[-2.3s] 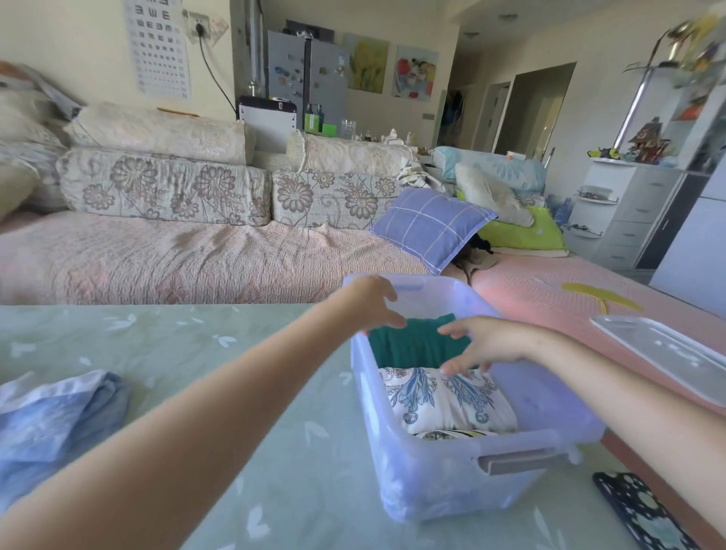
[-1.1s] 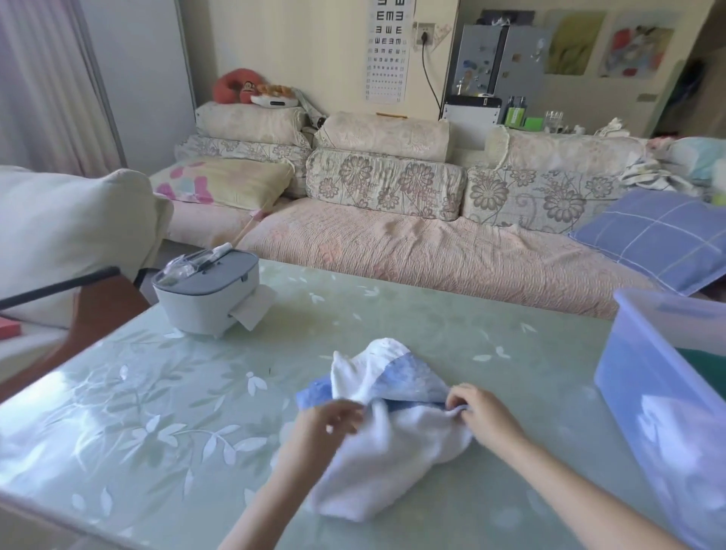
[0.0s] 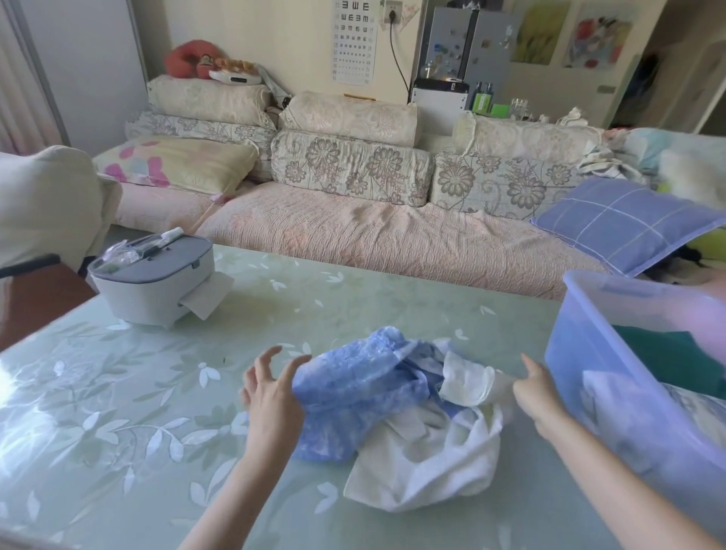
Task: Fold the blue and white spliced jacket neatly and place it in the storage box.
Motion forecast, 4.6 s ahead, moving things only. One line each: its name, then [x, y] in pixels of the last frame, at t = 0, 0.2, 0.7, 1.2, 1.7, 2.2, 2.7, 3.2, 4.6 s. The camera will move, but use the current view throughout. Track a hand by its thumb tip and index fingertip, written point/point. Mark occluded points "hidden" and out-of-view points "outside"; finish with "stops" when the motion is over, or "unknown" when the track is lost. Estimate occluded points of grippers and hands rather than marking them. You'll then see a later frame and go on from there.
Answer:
blue and white hooded jacket: [403, 414] [394, 417] [390, 413] [416, 419] [414, 417] [425, 404] [423, 408] [424, 416] [377, 391]
left hand: [282, 404]/[308, 364] [369, 421]/[374, 403] [297, 404]/[322, 396] [335, 383]/[357, 359] [387, 446]/[389, 408] [324, 409]/[325, 393] [381, 418]/[385, 407] [393, 371]/[381, 334] [272, 362]/[264, 343]
right hand: [516, 389]/[520, 359] [448, 396]/[458, 380] [483, 456]/[458, 471] [476, 416]/[454, 400] [413, 379]/[422, 372] [457, 346]/[479, 324] [455, 456]/[446, 411] [441, 422]/[439, 369] [419, 411]/[417, 372]

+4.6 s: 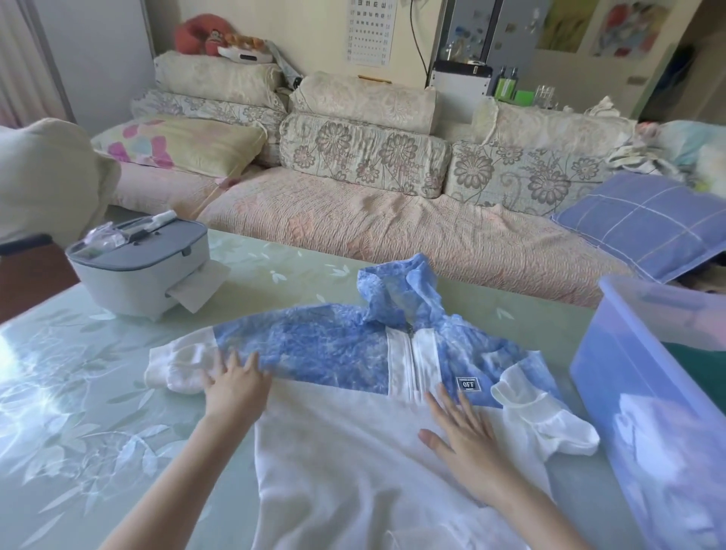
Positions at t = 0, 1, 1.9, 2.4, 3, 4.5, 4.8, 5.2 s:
blue and white hooded jacket: [380, 408] [392, 400] [408, 451] [413, 488] [401, 462] [400, 479] [390, 460] [372, 407]
left hand: [264, 365]/[257, 342] [375, 444]/[339, 392] outside/[304, 473] outside/[320, 458] [270, 490]/[244, 432] [319, 540]/[296, 458] [253, 452]/[255, 437] [263, 363]/[247, 344]
right hand: [429, 435]/[426, 384] [416, 382]/[431, 351] outside outside/[481, 517] outside/[438, 506] outside/[485, 505] [416, 497]/[427, 451] [312, 338]/[312, 324]

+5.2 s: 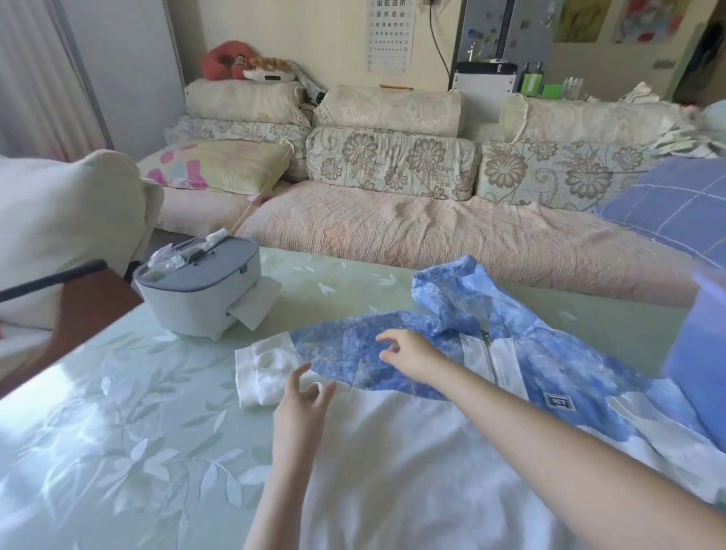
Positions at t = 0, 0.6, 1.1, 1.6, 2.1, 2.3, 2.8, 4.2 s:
blue and white hooded jacket: [454, 425] [423, 410] [449, 427] [447, 419] [443, 417] [451, 420] [432, 417] [452, 408]
left hand: [335, 381]/[317, 361] [287, 389]/[301, 366] [403, 408]/[380, 367] [410, 410]/[378, 367] [397, 408]/[376, 369] [390, 407]/[373, 367] [359, 418]/[335, 408] [543, 358]/[533, 330]
right hand: [380, 352]/[376, 337] [345, 315]/[346, 297] [413, 382]/[415, 350] [406, 327]/[405, 311] [441, 336]/[445, 313] [535, 402]/[548, 373] [608, 404]/[622, 387] [590, 418]/[582, 401]

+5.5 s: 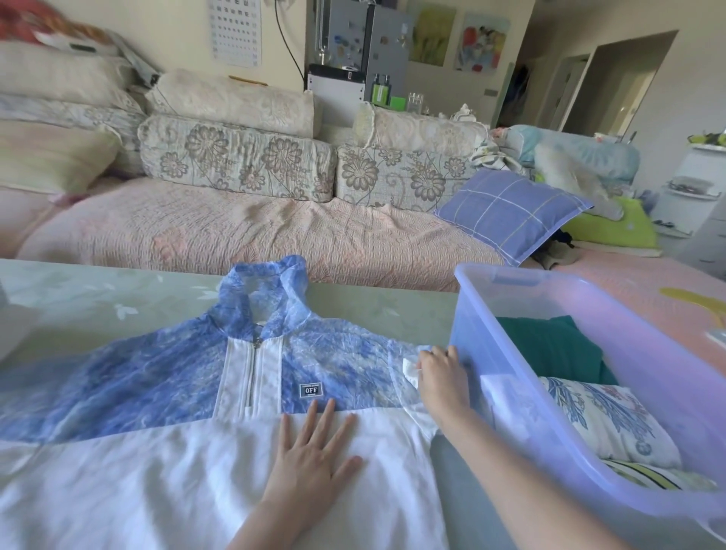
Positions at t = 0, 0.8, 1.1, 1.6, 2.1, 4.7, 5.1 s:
blue and white hooded jacket: [244, 431] [253, 445] [244, 449] [207, 448] [209, 448] [207, 429] [211, 435]
left hand: [350, 447]/[342, 403] [204, 508]/[190, 463] [158, 487]/[126, 435] [86, 534]/[81, 478] [118, 480]/[107, 438] [123, 366]/[133, 351] [178, 409]/[174, 421]
right hand: [428, 379]/[423, 368] [380, 441]/[382, 389] [374, 440]/[379, 388] [374, 384]/[398, 367] [365, 394]/[377, 369] [316, 457]/[293, 455] [241, 418]/[243, 412]

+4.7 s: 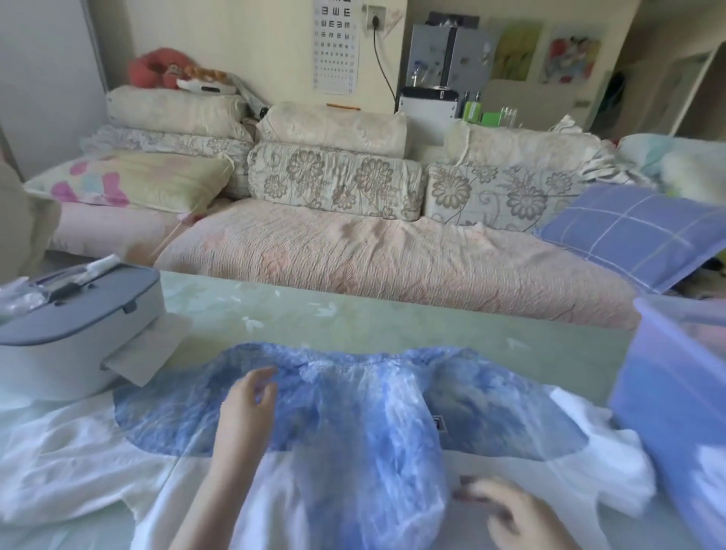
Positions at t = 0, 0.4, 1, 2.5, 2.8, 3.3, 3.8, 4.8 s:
blue and white hooded jacket: [352, 465] [365, 476] [367, 477] [372, 484] [368, 477] [367, 483] [373, 487] [373, 494]
left hand: [271, 384]/[276, 368] [321, 437]/[321, 451] [340, 480]/[354, 478] [334, 492]/[321, 501] [337, 537]/[323, 518] [327, 528]/[323, 527] [347, 531]/[314, 499] [362, 544]/[337, 464]
right hand: [472, 517]/[447, 511] [408, 464]/[404, 455] [415, 450]/[395, 490] [457, 430]/[476, 463] [411, 408]/[439, 421] [449, 418]/[462, 422] outside/[441, 526] [371, 536]/[375, 472]

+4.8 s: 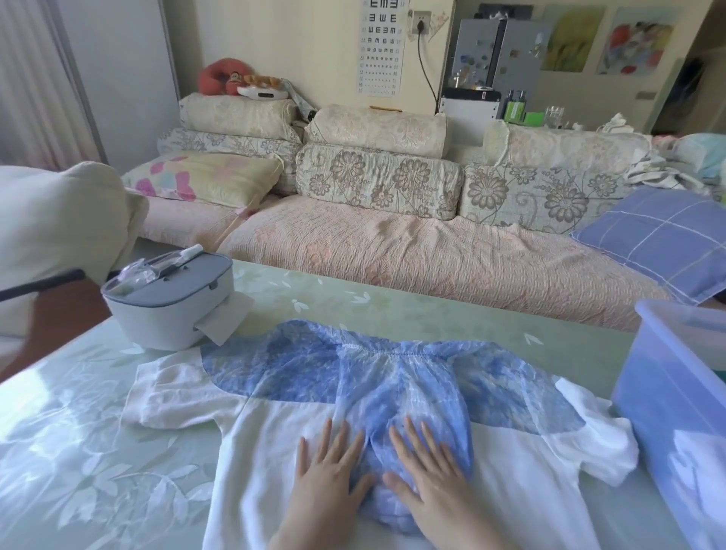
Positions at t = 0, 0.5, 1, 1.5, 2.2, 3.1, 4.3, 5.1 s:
blue and white hooded jacket: [391, 437] [371, 440] [351, 427] [351, 427] [366, 434] [399, 435] [411, 432] [390, 437]
left hand: [380, 463]/[365, 414] [183, 414]/[171, 392] [167, 403]/[168, 388] [182, 385]/[160, 388] [237, 394]/[226, 365] [295, 406]/[282, 380] [492, 371]/[491, 365] [457, 375]/[463, 350]
right hand: [388, 465]/[394, 424] [324, 398]/[332, 369] [174, 365]/[178, 362] [185, 356]/[174, 395] [269, 324]/[263, 326] [311, 380]/[318, 346] [565, 429]/[555, 396] [508, 466]/[493, 429]

